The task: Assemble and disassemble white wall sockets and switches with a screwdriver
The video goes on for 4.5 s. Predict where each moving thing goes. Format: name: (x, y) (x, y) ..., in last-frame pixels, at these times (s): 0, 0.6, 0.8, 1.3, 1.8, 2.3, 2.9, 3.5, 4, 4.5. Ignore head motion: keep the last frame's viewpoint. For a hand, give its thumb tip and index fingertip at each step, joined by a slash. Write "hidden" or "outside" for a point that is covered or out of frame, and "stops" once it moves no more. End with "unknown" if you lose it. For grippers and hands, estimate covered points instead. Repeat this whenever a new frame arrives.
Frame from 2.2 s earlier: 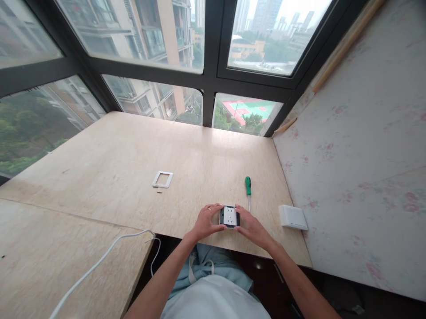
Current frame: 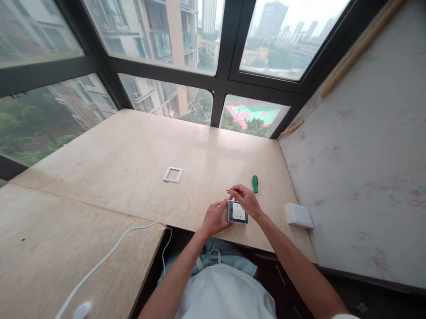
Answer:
small metal screw: (228, 191) (254, 212) (251, 210) (247, 212) hidden hidden hidden hidden hidden hidden
left hand: (231, 223)/(229, 199) (230, 222)/(228, 199) (230, 222)/(229, 200) (232, 223)/(229, 198) (242, 222)/(236, 200) (242, 221)/(237, 200) (242, 221)/(237, 200) (243, 223)/(236, 198) (233, 212)/(228, 194) (170, 192)/(168, 188)
right hand: (230, 191)/(230, 192) (256, 211)/(253, 211) (254, 209)/(250, 208) (250, 211)/(247, 211) (249, 210)/(245, 211) (250, 213)/(244, 213) (249, 214)/(245, 213) (242, 224)/(244, 202) stops

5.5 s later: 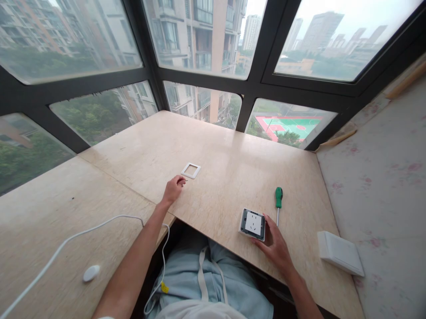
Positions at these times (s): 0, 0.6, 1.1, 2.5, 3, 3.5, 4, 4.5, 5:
left hand: (184, 181)/(185, 182) (237, 207)/(240, 207) (244, 214)/(248, 217) (244, 222)/(249, 220) (250, 234)/(253, 210) stops

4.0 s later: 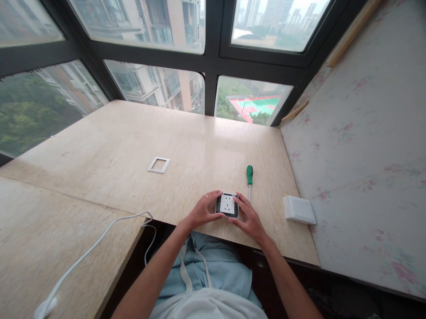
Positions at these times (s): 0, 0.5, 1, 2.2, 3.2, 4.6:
green-handled screwdriver: (250, 181) (250, 181) (250, 181) (249, 181) (257, 192) (248, 196)
right hand: (230, 219)/(233, 198) (224, 202)/(220, 201) (222, 207)/(216, 204) (246, 175)/(249, 173) (256, 195)/(257, 188) (244, 198)/(252, 184)

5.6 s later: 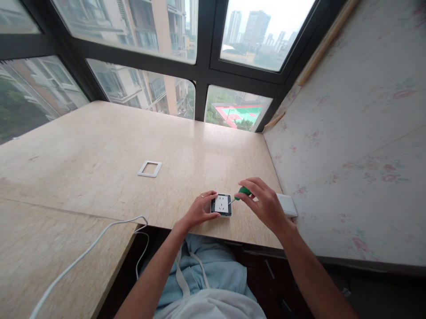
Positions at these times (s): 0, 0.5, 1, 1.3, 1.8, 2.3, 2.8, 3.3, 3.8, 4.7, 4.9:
right hand: (239, 194)/(237, 186) (244, 190)/(239, 181) (248, 191)/(239, 181) (239, 192)/(241, 184) (239, 192)/(244, 182) (244, 191)/(242, 179) (245, 192)/(240, 178) (245, 195)/(239, 181) (241, 191)/(239, 175) (249, 192)/(239, 179) (244, 194)/(238, 180)

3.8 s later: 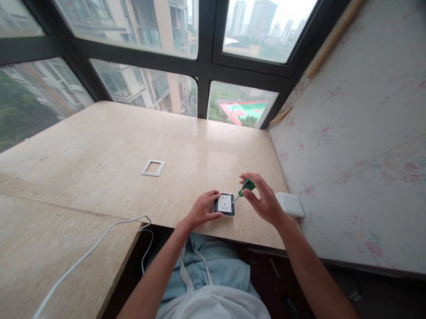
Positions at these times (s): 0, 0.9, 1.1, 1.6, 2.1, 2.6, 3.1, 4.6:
right hand: (244, 192)/(242, 175) (253, 193)/(242, 179) (248, 194)/(241, 180) (252, 191)/(241, 179) (241, 190)/(240, 180) (245, 191)/(243, 179) (252, 186)/(240, 181) (242, 193)/(239, 184)

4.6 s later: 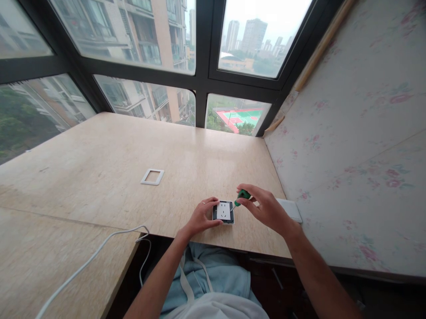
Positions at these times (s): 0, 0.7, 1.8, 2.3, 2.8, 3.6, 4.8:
green-handled screwdriver: (240, 198) (243, 201) (236, 197) (230, 198) (231, 198) (231, 199) (219, 202)
right hand: (239, 200)/(236, 191) (246, 197)/(238, 189) (235, 195)/(236, 190) (229, 198)/(230, 193) (230, 197)/(232, 193) (231, 198)/(232, 193) (215, 207)/(210, 199)

